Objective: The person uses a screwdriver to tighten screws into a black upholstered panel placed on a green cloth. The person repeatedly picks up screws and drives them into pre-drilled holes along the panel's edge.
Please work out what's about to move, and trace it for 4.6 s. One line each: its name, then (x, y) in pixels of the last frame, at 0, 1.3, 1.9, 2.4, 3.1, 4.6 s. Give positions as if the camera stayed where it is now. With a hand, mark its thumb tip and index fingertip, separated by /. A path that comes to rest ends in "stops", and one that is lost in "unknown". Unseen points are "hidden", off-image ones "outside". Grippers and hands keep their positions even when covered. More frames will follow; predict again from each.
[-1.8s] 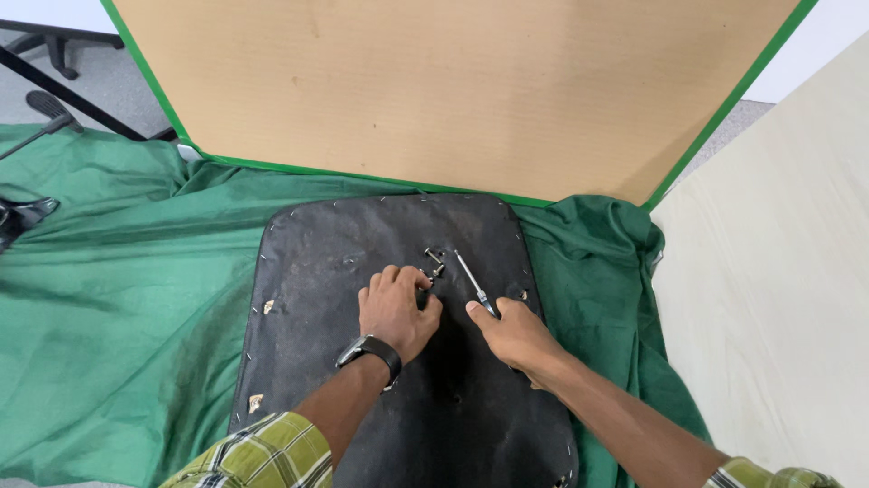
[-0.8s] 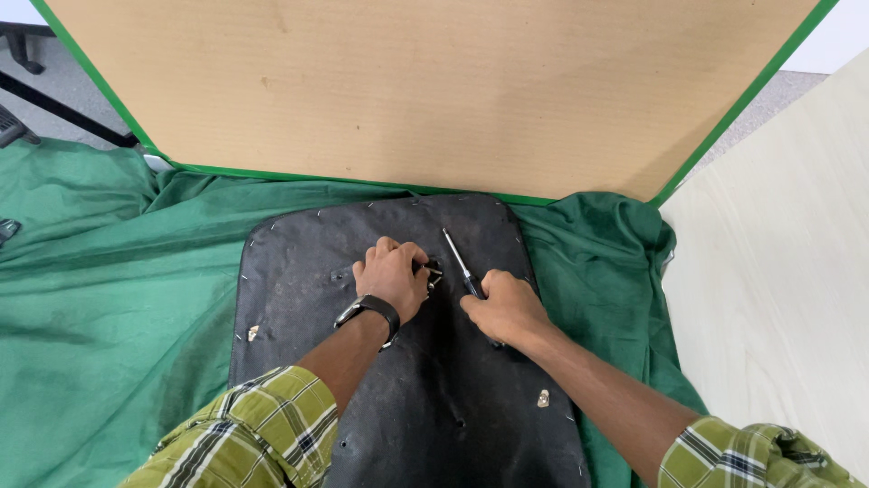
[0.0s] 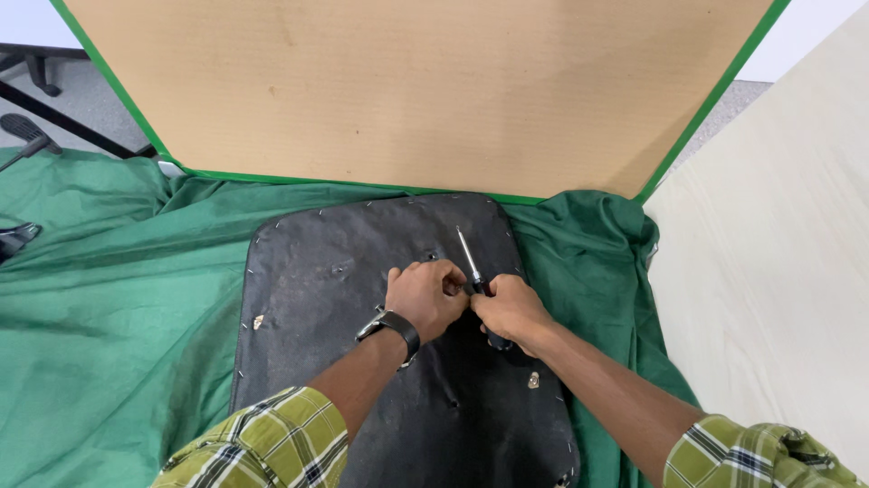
black-handled screwdriver: (479, 283) (551, 311) (536, 290) stops
metal screw: (463, 286) (508, 289) (508, 286) (507, 286) (507, 289) (508, 279)
left hand: (463, 295)/(461, 285) (501, 294)/(500, 281) (499, 286)/(504, 277) (507, 287)/(507, 277) (501, 294)/(509, 287) (524, 291)/(504, 271)
right hand: (476, 301)/(482, 308) (551, 336)/(559, 339) (535, 313)/(543, 316) (540, 315)/(547, 316) stops

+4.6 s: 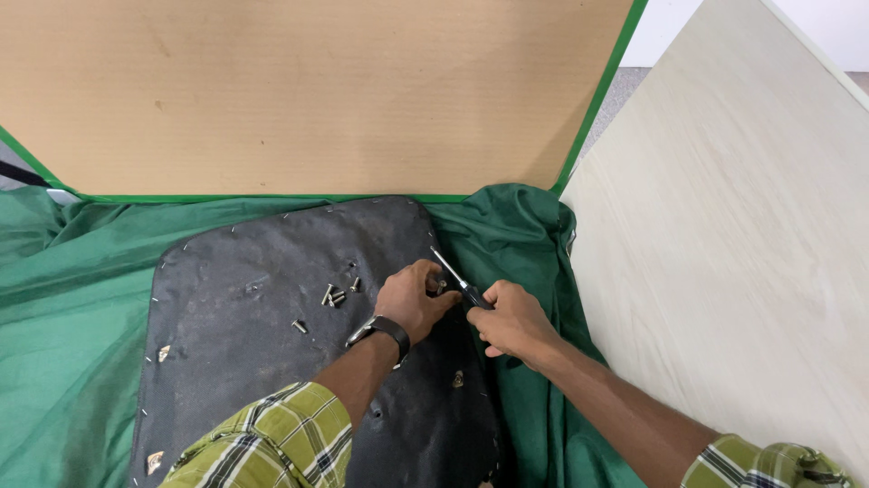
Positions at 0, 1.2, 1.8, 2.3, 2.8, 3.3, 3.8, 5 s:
black-handled screwdriver: (468, 290) (469, 296) (484, 246) (471, 247) (471, 248) (470, 248) (466, 246) (461, 250)
left hand: (455, 295)/(436, 277) (445, 294)/(436, 282) stops
right hand: (475, 316)/(480, 313) (474, 315)/(478, 315) (488, 226)/(513, 204) (473, 229)/(503, 206) (472, 234)/(502, 213) (475, 233)/(504, 212) (470, 231)/(500, 209) (455, 237)/(480, 211)

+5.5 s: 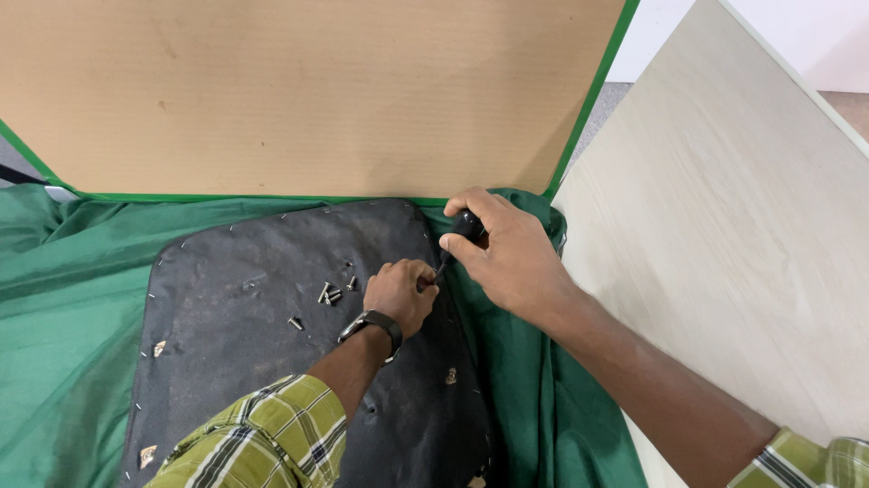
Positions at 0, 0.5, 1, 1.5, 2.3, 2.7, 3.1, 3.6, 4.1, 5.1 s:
left hand: (434, 289)/(432, 282) (437, 298)/(431, 279) (433, 298)/(429, 286) (461, 278)/(448, 285) (438, 273)/(441, 260) (469, 271)/(442, 245) (457, 257)/(448, 242) (447, 257)/(442, 238) (461, 267)/(452, 247) (452, 263)/(442, 241)
right hand: (446, 240)/(456, 215) (474, 240)/(467, 203) (447, 229)/(509, 239) (454, 226)/(485, 237) (444, 226)/(493, 241) (441, 223)/(502, 246) (446, 217)/(460, 165) (450, 212)/(474, 209) (434, 214)/(496, 242) (452, 215)/(476, 212)

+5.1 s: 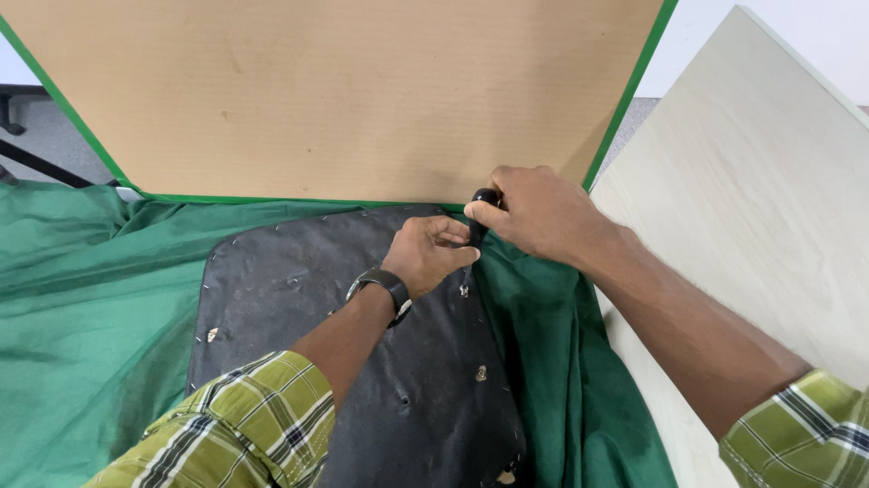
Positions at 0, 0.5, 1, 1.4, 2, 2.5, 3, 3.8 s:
left hand: (475, 255)/(466, 236) (494, 262)/(473, 245) (482, 255)/(480, 241) (471, 255)/(470, 237) (495, 266)/(482, 244) (489, 258)/(486, 238) (495, 271)/(468, 239) (481, 255)/(482, 240)
right hand: (476, 207)/(498, 206) (470, 211)/(524, 233) (479, 232)/(486, 196) (493, 218)/(485, 202) (474, 218)/(538, 227) (470, 218)/(505, 221) (480, 223)/(499, 218) (494, 219)/(473, 203)

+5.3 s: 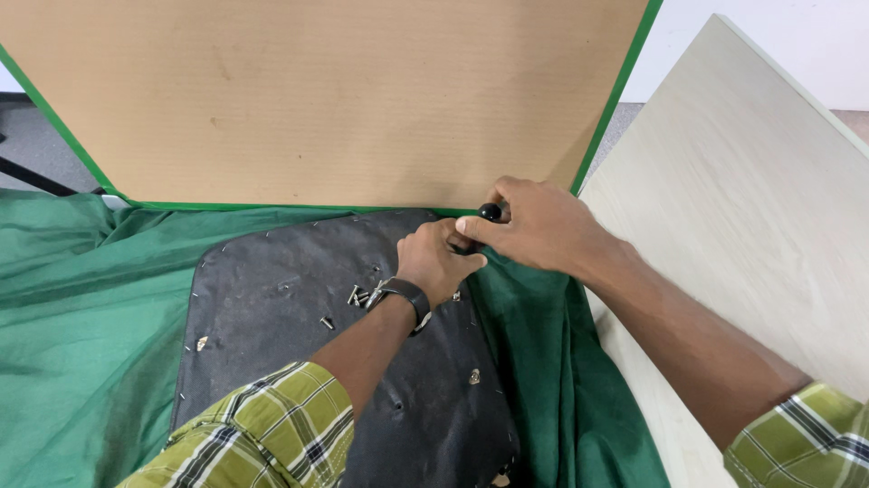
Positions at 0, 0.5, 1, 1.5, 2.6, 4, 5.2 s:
left hand: (486, 260)/(473, 244) (497, 276)/(467, 241) (486, 262)/(478, 255) (484, 270)/(460, 251) (483, 268)/(459, 244) (472, 260)/(464, 232) (470, 257)/(465, 215)
right hand: (471, 227)/(505, 217) (474, 235)/(496, 225) (481, 246)/(456, 203) (451, 241)/(498, 229) (441, 223)/(494, 211) (476, 249)/(448, 191) (481, 220)/(467, 198)

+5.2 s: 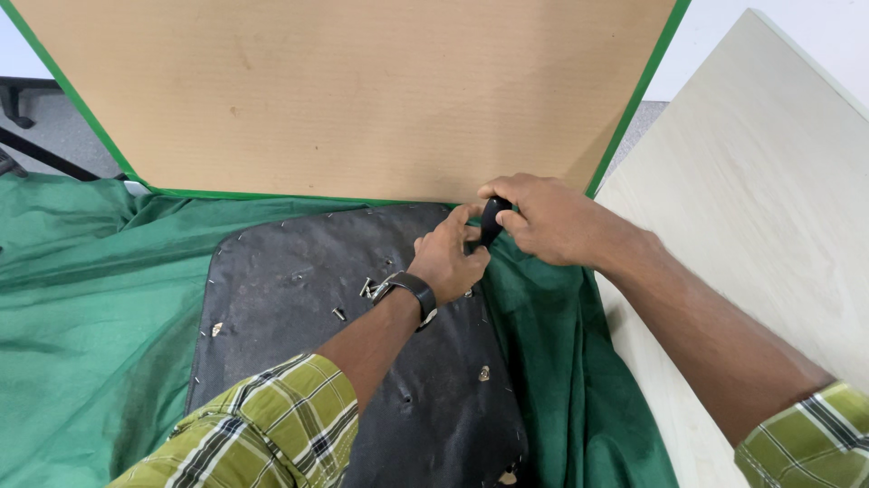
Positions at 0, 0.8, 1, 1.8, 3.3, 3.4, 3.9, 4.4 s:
black-handled screwdriver: (486, 237) (492, 242) (485, 239) (483, 241) (489, 242) (488, 241) (498, 254) (493, 254)
left hand: (485, 253)/(480, 210) (490, 267)/(482, 250) (489, 262)/(485, 240) (486, 261)/(483, 247) (491, 262)/(480, 248) (490, 261)/(482, 246) (462, 294)/(466, 272) (463, 292)/(469, 287)
right hand: (498, 215)/(484, 192) (479, 218)/(518, 219) (503, 231)/(492, 198) (492, 231)/(474, 197) (488, 227)/(498, 206) (485, 226)/(495, 205) (493, 229)/(508, 215) (484, 233)/(499, 211)

